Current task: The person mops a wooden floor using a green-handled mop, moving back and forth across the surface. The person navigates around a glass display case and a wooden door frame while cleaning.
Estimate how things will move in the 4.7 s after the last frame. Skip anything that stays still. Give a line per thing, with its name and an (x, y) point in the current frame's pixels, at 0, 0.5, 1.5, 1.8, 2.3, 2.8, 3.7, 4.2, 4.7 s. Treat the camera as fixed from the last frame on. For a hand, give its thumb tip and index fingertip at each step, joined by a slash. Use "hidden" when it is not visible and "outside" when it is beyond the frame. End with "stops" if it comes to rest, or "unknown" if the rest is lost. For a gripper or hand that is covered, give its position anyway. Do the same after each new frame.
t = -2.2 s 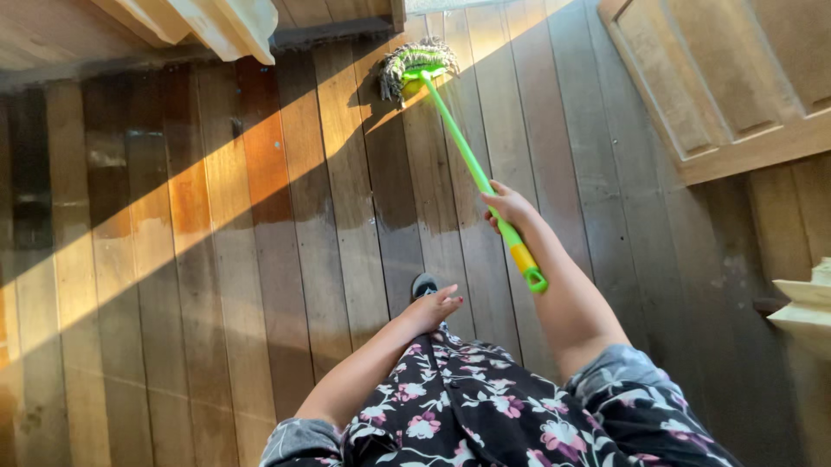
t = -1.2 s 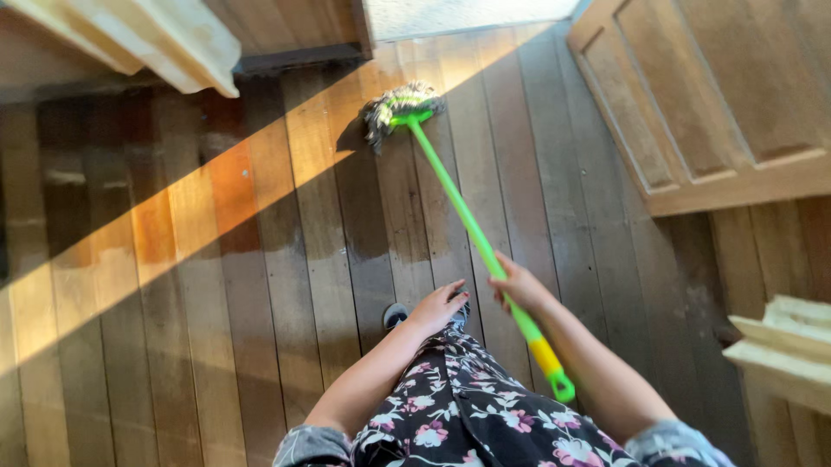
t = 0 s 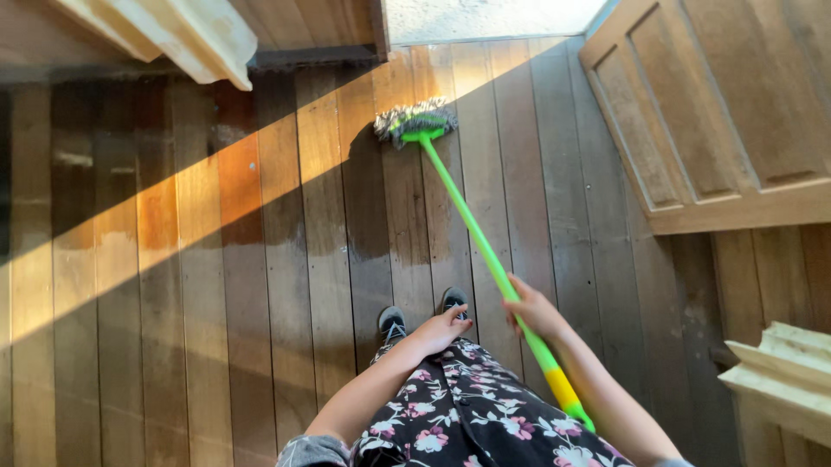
green-handled string mop: (467, 218) (468, 212) (461, 174) (446, 147) (465, 257) (461, 236) (488, 263) (485, 306) (496, 331)
left hand: (471, 323)/(465, 305) (475, 325)/(471, 305) (445, 325)/(440, 310) (435, 349)/(429, 333) (487, 385)/(483, 359) (493, 340)/(478, 309) (513, 387)/(502, 356) (493, 413)/(483, 380) (510, 442)/(506, 402)
right hand: (505, 304)/(507, 274) (488, 279)/(493, 253) (465, 242)/(466, 221) (439, 186)/(443, 180) (492, 370)/(500, 336) (480, 319)/(481, 293) (523, 364)/(530, 332) (507, 384)/(508, 352) (525, 452)/(531, 413)

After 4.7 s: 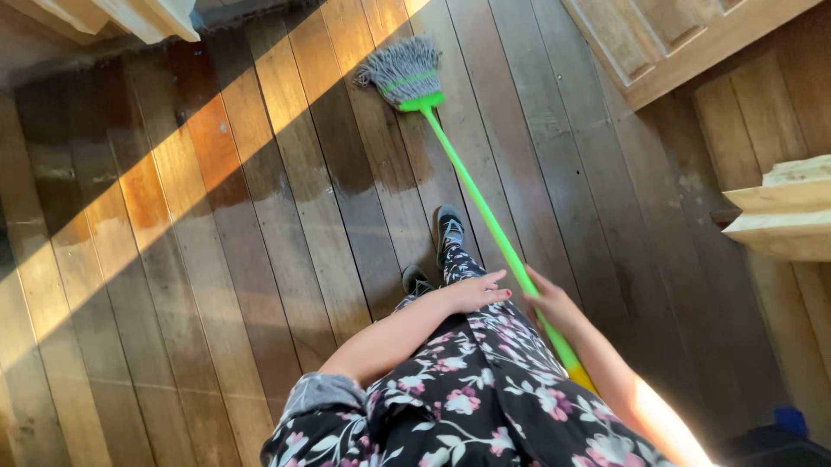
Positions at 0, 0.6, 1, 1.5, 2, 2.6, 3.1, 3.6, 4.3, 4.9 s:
green-handled string mop: (476, 197) (480, 197) (508, 181) (548, 227) (506, 108) (522, 132) (501, 27) (524, 57) (496, 6) (541, 14)
left hand: (508, 293)/(501, 268) (496, 288)/(488, 263) (546, 288)/(529, 264) (595, 295)/(580, 271) (541, 240)/(526, 225) (534, 214)/(531, 222) (547, 177)/(539, 181) (559, 127)/(571, 95) (519, 76)/(518, 39) (581, 95)/(566, 99)
right hand: (525, 300)/(525, 268) (519, 290)/(522, 259) (545, 250)/(544, 222) (616, 342)/(612, 313) (527, 158)/(529, 135) (584, 233)/(583, 205) (524, 80)/(523, 58) (569, 138)/(559, 111) (516, 50)/(506, 48) (602, 125)/(630, 111)

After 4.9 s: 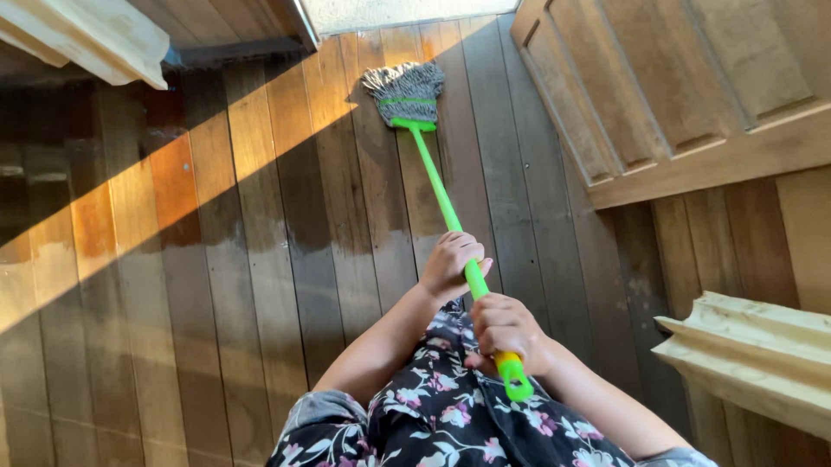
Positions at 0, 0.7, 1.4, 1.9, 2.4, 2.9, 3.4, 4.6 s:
green-handled string mop: (445, 205) (436, 152) (454, 172) (441, 117) (489, 195) (486, 192) (570, 229) (551, 149)
left hand: (488, 267)/(474, 269) (472, 201)/(463, 201) (497, 240)/(487, 242) (460, 188)/(459, 169) (524, 273)/(510, 266) (500, 243)/(492, 242) (602, 290)/(586, 288) (562, 220)/(566, 213)
right hand: (462, 359)/(489, 350) (451, 285)/(470, 276) (478, 324)/(504, 314) (450, 236)/(465, 227) (512, 363)/(543, 350) (491, 313)/(515, 313) (639, 391)/(672, 383) (607, 289)/(634, 284)

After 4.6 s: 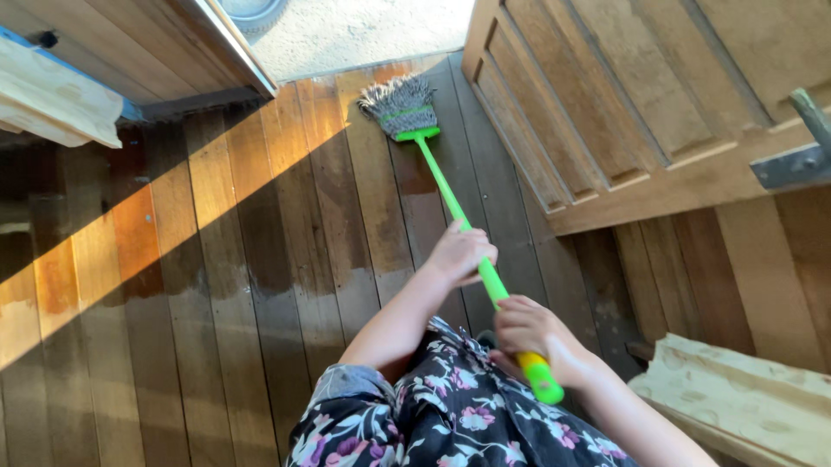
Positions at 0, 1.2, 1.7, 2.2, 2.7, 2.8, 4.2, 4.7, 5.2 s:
green-handled string mop: (454, 208) (522, 207) (548, 289) (491, 198) (502, 181) (510, 205) (540, 304) (522, 272) (501, 345)
left hand: (485, 269)/(486, 263) (558, 270)/(565, 262) (586, 350)/(583, 343) (511, 262)/(524, 244) (528, 241)/(522, 228) (540, 246)/(529, 236) (581, 365)/(573, 354) (548, 338)/(538, 320) (538, 421)/(534, 402)
right hand: (494, 358)/(517, 353) (701, 351)/(634, 345) (635, 413)/(617, 362) (519, 270)/(521, 247) (536, 239)/(534, 220) (551, 278)/(548, 254) (631, 447)/(623, 407) (553, 340)/(551, 303) outside/(570, 454)

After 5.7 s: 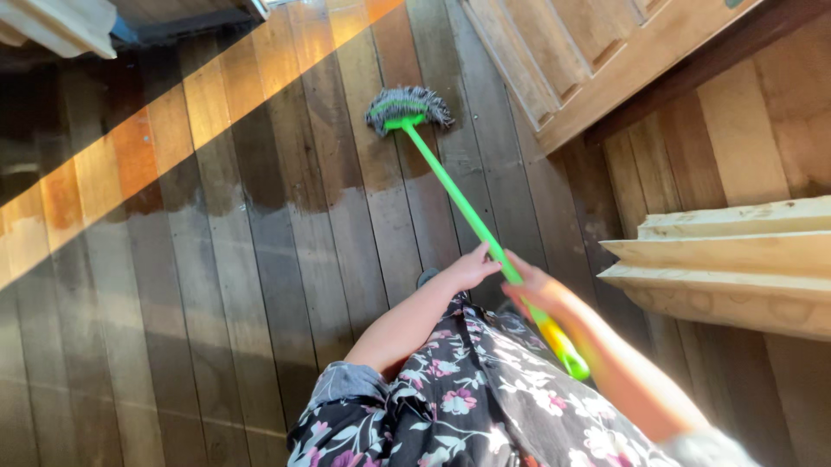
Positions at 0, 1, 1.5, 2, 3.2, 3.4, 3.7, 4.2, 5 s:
green-handled string mop: (467, 210) (552, 281) (536, 175) (549, 222) (551, 140) (551, 188) (553, 193) (587, 231) (610, 292)
left hand: (499, 265)/(491, 245) (588, 340)/(576, 327) (545, 236)/(533, 230) (596, 281)/(576, 276) (555, 191)/(543, 190) (588, 224)/(572, 216) (575, 246)/(570, 242) (610, 269)/(596, 260) (629, 333)/(611, 302)
right hand: (506, 292)/(505, 249) (603, 392)/(601, 345) (574, 246)/(571, 218) (638, 369)/(628, 343) (608, 230)/(605, 204) (631, 314)/(628, 285) (595, 284)/(593, 251) (630, 312)/(625, 275) (661, 387)/(656, 342)

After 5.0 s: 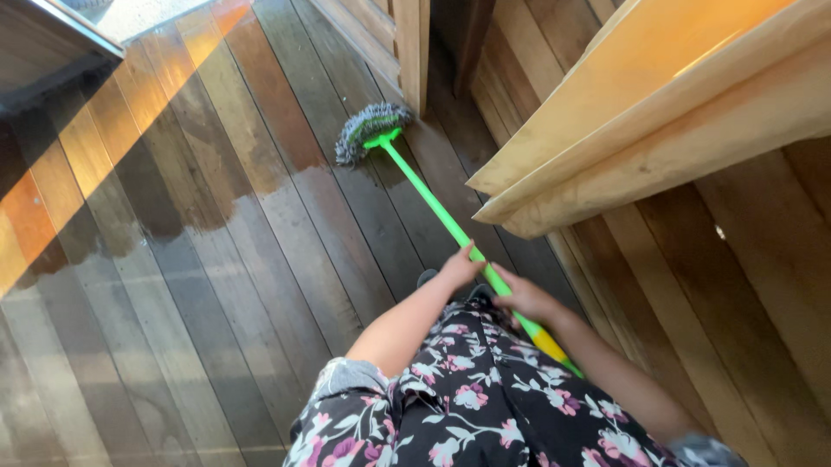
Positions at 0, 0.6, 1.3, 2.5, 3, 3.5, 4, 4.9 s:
green-handled string mop: (454, 228) (500, 261) (523, 271) (545, 229) (531, 216) (504, 183) (505, 196) (444, 119)
left hand: (488, 264)/(473, 240) (554, 333)/(564, 322) (562, 335)/(563, 312) (563, 275)/(581, 261) (567, 283)/(572, 280) (520, 236)/(527, 233) (538, 246)/(546, 243) (475, 197)/(482, 175)
right hand: (497, 305)/(496, 265) (588, 386)/(583, 341) (586, 366)/(576, 329) (588, 306)/(580, 281) (607, 349)/(594, 322) (569, 291)/(551, 261) (590, 307)/(583, 273) (481, 175)/(474, 157)

